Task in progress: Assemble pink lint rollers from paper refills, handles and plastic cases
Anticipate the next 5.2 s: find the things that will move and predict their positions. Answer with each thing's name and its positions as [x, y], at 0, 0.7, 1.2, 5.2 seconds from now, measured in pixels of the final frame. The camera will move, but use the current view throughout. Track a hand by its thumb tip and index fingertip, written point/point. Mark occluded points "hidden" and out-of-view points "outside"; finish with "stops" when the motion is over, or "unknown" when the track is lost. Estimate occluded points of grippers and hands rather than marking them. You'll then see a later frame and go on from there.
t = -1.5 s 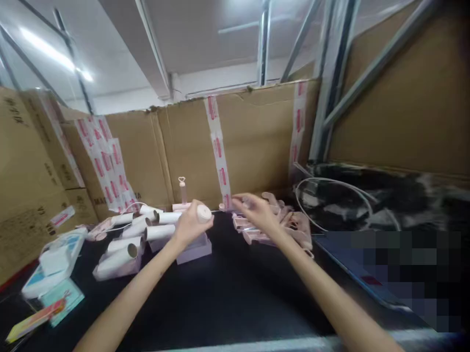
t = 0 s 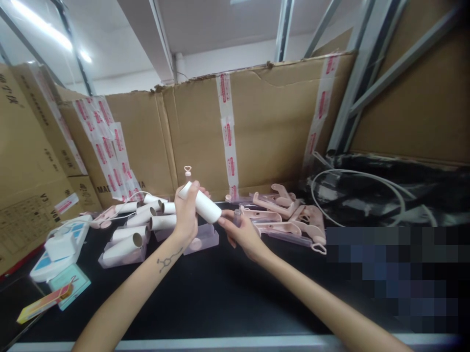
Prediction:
white paper refill roll: [201, 203] [193, 202] [215, 239] [163, 240]
white paper refill roll: [191, 199] [191, 199] [191, 199] [231, 260]
translucent purple plastic case: hidden hidden [193, 204] [227, 269]
pink roller frame: [191, 195] [191, 195] [191, 195] [232, 245]
translucent purple roller handle: [189, 178] [189, 178] [189, 178] [231, 227]
clear-handled screwdriver: [234, 218] [220, 221] [241, 227] hidden
left hand: [198, 181]/[197, 187] [200, 182]/[190, 182] [224, 253]/[219, 228] [234, 259]/[215, 213]
right hand: [217, 218]/[213, 216] [211, 228]/[207, 222] [241, 231]/[231, 225] [277, 158]/[268, 163]

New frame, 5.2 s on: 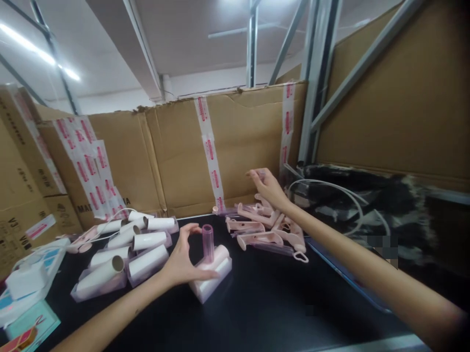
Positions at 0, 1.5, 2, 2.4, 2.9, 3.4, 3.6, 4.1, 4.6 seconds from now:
white paper refill roll: [213, 277] [187, 295] [165, 316] [143, 336] [192, 275] [197, 284] [198, 286] [197, 294] [197, 288]
translucent purple plastic case: [209, 287] [187, 243] stops
pink roller frame: [213, 261] [202, 286] [184, 304] [167, 320] [206, 273] [210, 280] [211, 282] [211, 299] [210, 299]
translucent purple roller handle: [208, 243] [219, 300] hidden hidden hidden hidden hidden hidden hidden
clear-handled screwdriver: hidden hidden hidden hidden hidden [247, 268] [250, 268] [249, 286] [256, 296]
left hand: [216, 276]/[197, 228] [200, 295]/[192, 272] unknown
right hand: [250, 171]/[244, 176] [217, 311]/[219, 304] unknown

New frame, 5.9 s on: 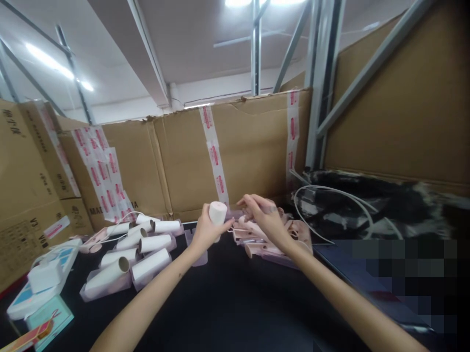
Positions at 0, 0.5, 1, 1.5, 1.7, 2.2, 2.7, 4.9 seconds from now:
white paper refill roll: [217, 215] [194, 218] [195, 217] [190, 213] [197, 216] [184, 208] [196, 233] [195, 217]
clear-handled screwdriver: hidden [203, 210] [205, 208] [218, 190] [207, 193] hidden hidden hidden
round pink end cap: [218, 206] [194, 216] [193, 232] [193, 251] [193, 251] [193, 251] hidden hidden
left hand: [231, 220]/[217, 210] [202, 222]/[196, 214] [200, 222]/[193, 213] [197, 216]/[189, 210] [204, 220]/[195, 213] [189, 200]/[181, 199] [202, 232]/[191, 221] unknown
right hand: [243, 199]/[237, 202] [198, 216]/[200, 210] [199, 213]/[202, 209] [211, 176]/[201, 182] [197, 181]/[192, 189] [187, 238]/[189, 236] [221, 197]/[215, 198] [248, 218]/[242, 211]

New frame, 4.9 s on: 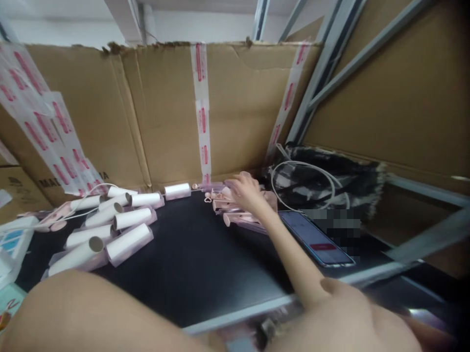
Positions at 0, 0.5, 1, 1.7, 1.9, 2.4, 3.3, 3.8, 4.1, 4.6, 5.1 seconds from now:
white paper refill roll: [128, 242] [128, 242] [128, 242] [170, 235] [168, 238] [183, 220] [208, 212] [206, 208] [208, 205] [220, 206] [222, 212]
translucent purple plastic case: [131, 251] [131, 251] [131, 251] [169, 242] [170, 241] [180, 220] [172, 233] [167, 221] [166, 218] [169, 224] [169, 224]
round pink end cap: hidden hidden hidden hidden hidden hidden [189, 227] [206, 227] stops
round pink end cap: hidden hidden hidden hidden hidden hidden hidden [208, 223] [208, 223] [208, 223] [203, 259]
right hand: [233, 190]/[227, 183] [180, 255]/[171, 249] unknown

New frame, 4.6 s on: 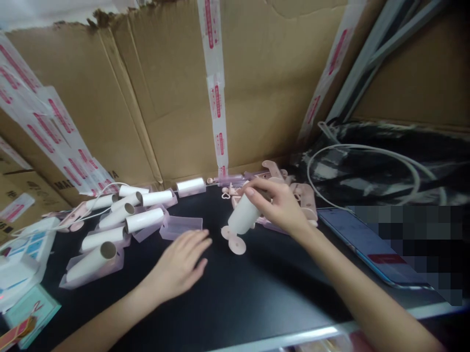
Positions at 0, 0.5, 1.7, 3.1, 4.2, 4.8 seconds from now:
white paper refill roll: [245, 213] [255, 226] [215, 264] [213, 265] stops
round pink end cap: [227, 233] [227, 233] [227, 233] [213, 256] [215, 264] [214, 258]
round pink end cap: [237, 245] [223, 276] hidden hidden hidden hidden
left hand: [201, 256]/[210, 236] [220, 265]/[227, 264] [222, 290]/[218, 261] [222, 289]/[217, 262] [215, 286]/[205, 251] [213, 286]/[206, 255]
right hand: [244, 188]/[243, 196] [248, 195]/[241, 204] [212, 243]/[205, 233] [221, 274]/[209, 257] [216, 285]/[201, 238] [254, 189]/[248, 190]

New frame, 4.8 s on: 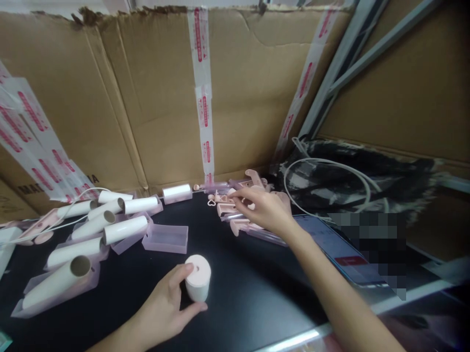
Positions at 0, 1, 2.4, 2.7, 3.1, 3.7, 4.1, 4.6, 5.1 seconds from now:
white paper refill roll: [198, 280] [173, 251] [185, 266] [174, 264] [175, 264] [171, 296] [171, 297] [174, 303] [169, 267]
pink roller frame: [242, 198] [249, 197] [203, 260] [195, 253] [196, 255] [188, 292] [189, 293] [192, 300] [185, 259]
round pink end cap: [198, 269] [157, 231] [174, 241] [167, 241] [181, 243] hidden hidden hidden hidden
left hand: [197, 299]/[190, 266] [190, 275]/[160, 230] [200, 296]/[177, 236] [199, 291]/[167, 237] [179, 274]/[179, 239] [152, 310]/[180, 272] [154, 312]/[183, 277] [147, 315]/[186, 279] [177, 275]/[158, 228]
right hand: [237, 198]/[232, 198] [240, 193]/[236, 178] [200, 248]/[196, 226] [194, 259]/[196, 228] [194, 264]/[190, 247] [192, 300]/[176, 271] [190, 298]/[173, 271] [195, 310]/[172, 265] [185, 293]/[178, 249]

